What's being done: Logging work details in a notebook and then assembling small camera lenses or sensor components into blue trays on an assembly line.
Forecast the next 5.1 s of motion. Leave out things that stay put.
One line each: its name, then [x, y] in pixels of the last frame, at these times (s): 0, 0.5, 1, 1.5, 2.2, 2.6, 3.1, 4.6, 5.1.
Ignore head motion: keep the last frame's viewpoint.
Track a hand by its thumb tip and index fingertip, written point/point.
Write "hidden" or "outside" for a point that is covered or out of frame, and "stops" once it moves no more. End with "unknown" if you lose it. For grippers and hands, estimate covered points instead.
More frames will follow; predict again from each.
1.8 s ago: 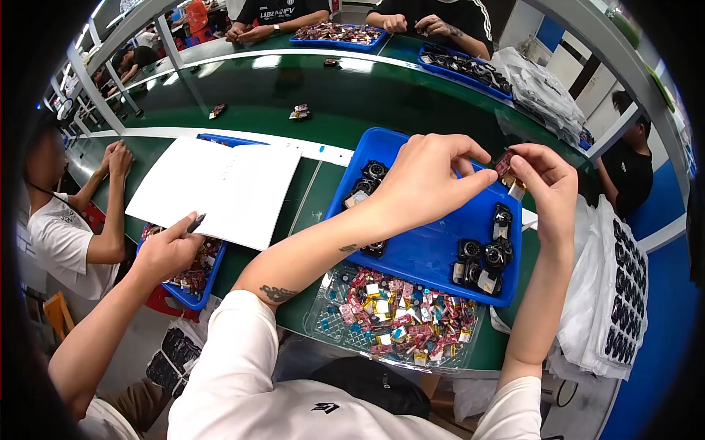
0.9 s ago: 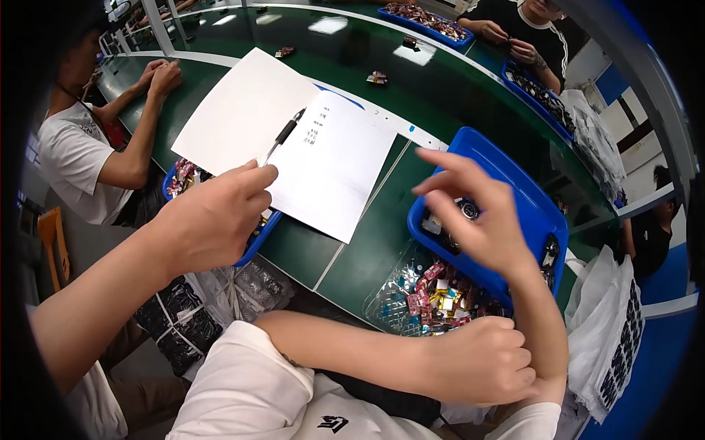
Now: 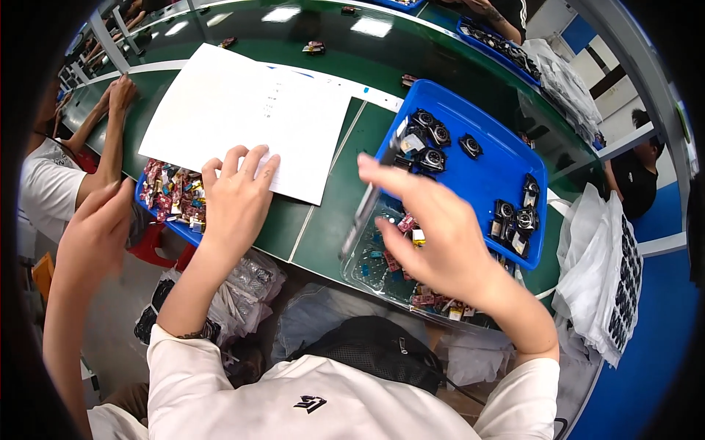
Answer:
white lined notebook: [249, 123] [221, 72] [229, 196] [291, 237] [311, 232] stops
black and clear pen: [369, 203] [418, 299] [358, 200] [435, 228] [365, 239] [373, 243] [382, 269] [377, 276] [374, 277]
blue tray of black casings: [468, 170] [468, 170] [470, 172] [507, 176] [501, 173] stops
clear plastic tray of circuit boards: [413, 269] [413, 269] [432, 263] [484, 273] [503, 277] stops
left hand: [259, 185]/[273, 158] [175, 129]/[176, 101] [206, 271]/[217, 239] [341, 298]/[362, 281] [333, 318]/[336, 266] [336, 319]/[337, 270] [335, 321]/[329, 278] [334, 312]/[325, 268] [334, 321]/[320, 271]
right hand: [391, 217]/[371, 172] [408, 319]/[411, 305] [341, 229]/[353, 176] [415, 245]/[428, 215] [382, 226]/[373, 217] [347, 231]/[364, 231] [344, 257]/[358, 243] [340, 257]/[354, 254] [336, 254]/[349, 254]

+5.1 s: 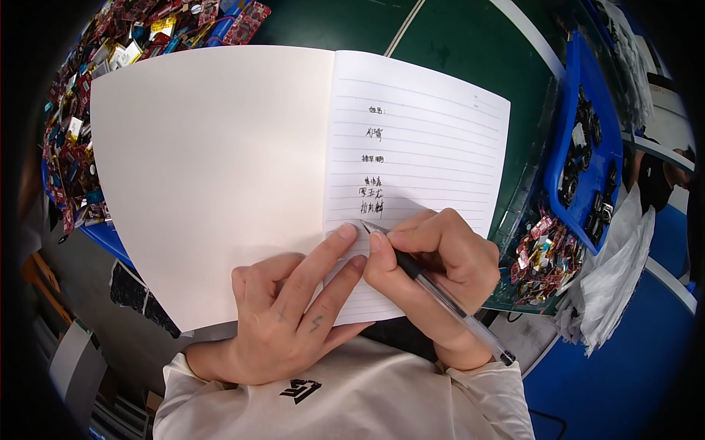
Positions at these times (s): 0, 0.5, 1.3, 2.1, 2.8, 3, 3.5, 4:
right hand: [373, 239]/[401, 249] [374, 242]/[403, 253] [379, 238]/[409, 251] [377, 244]/[405, 259] [383, 239]/[413, 252] [384, 237]/[414, 253] [386, 242]/[418, 261] [381, 241]/[410, 258]

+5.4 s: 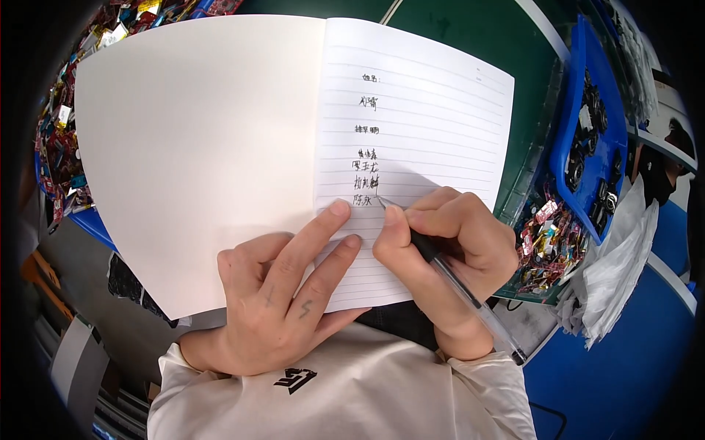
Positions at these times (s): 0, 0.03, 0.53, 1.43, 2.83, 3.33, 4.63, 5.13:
white lined notebook: [316, 165] [315, 165] [316, 166] [314, 181] hidden hidden hidden hidden
black and clear pen: [451, 278] [450, 278] [452, 285] [455, 220] [483, 252] [409, 158] hidden hidden
left hand: [359, 308]/[337, 246] [359, 308]/[337, 246] [358, 309]/[336, 247] [355, 359]/[349, 339] unknown
right hand: [388, 214]/[416, 230] [388, 214]/[415, 230] [385, 223]/[415, 239] [405, 200]/[438, 205] [528, 284]/[484, 257] [437, 244]/[507, 149] [518, 327]/[525, 321] [535, 271]/[548, 265]

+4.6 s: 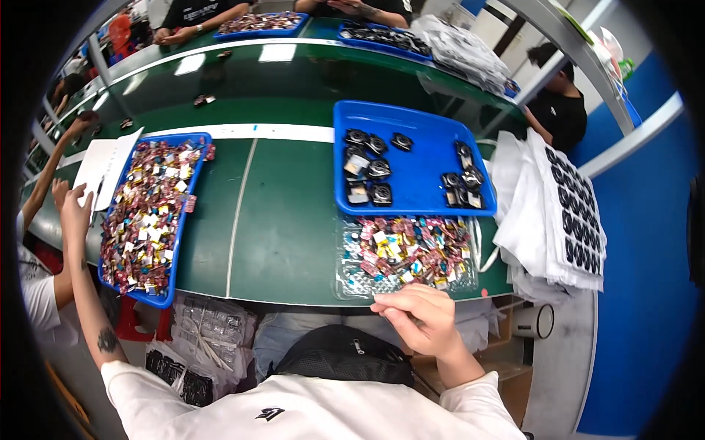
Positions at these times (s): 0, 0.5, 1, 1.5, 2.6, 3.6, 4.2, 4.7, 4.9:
small red circuit board with battery: hidden [387, 256] [423, 232] [416, 221] [416, 234] [409, 228] [390, 253] [401, 236] [391, 215]
left hand: [85, 193]/[81, 184] [357, 261]/[361, 247] [415, 242]/[413, 232] [404, 231]/[406, 213] [404, 240]/[402, 239] [402, 236]/[392, 229] [385, 252]/[385, 245] [402, 239]/[400, 236] [393, 219]/[391, 219]
right hand: [389, 307]/[381, 297] [408, 272]/[410, 260] [434, 231]/[438, 230] [429, 224]/[433, 219] [429, 233]/[431, 228] [421, 231]/[422, 224] [397, 253]/[402, 256] [407, 242]/[410, 238] [410, 230]/[409, 227]

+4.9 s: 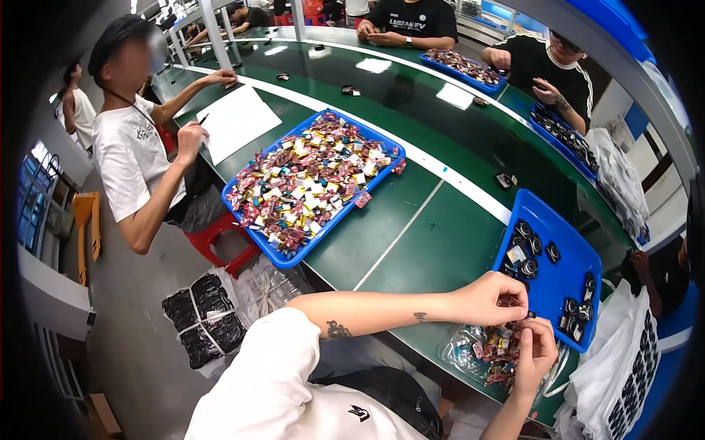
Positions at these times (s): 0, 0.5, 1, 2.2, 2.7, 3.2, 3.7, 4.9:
small red circuit board with battery: [520, 309] [428, 286] hidden hidden hidden [388, 260] [380, 247] [455, 312]
left hand: [523, 314]/[520, 313] [436, 287]/[433, 287] [247, 143]/[252, 143] [226, 146]/[228, 136] [389, 266]/[390, 266] [398, 258]/[395, 259] [387, 244]/[385, 247] [464, 313]/[462, 316]
right hand: [525, 329]/[525, 326] [516, 365]/[506, 363] unknown

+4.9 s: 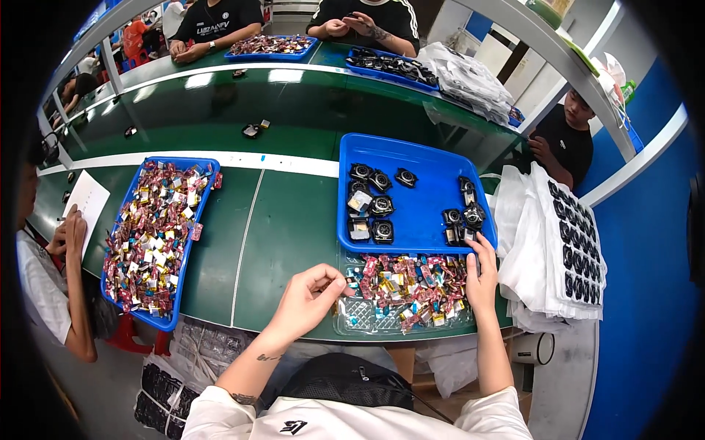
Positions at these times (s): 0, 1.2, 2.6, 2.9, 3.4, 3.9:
blue tray of black casings: [413, 196] [371, 190] [383, 185] stops
clear plastic tray of circuit boards: [405, 293] [363, 289] [371, 283] stops
small red circuit board with battery: [334, 286] [320, 157] [363, 140] [359, 141] [359, 143] [386, 140]
left hand: [342, 282]/[343, 286] [323, 157]/[323, 166] [382, 124]/[379, 127] [382, 126]/[377, 129] [379, 124]/[376, 128] [392, 132]/[391, 126]
right hand: [472, 255]/[471, 241] [414, 183]/[419, 165] [399, 128]/[393, 109] [396, 130]/[395, 108] [392, 133]/[394, 114] [408, 125]/[410, 116]

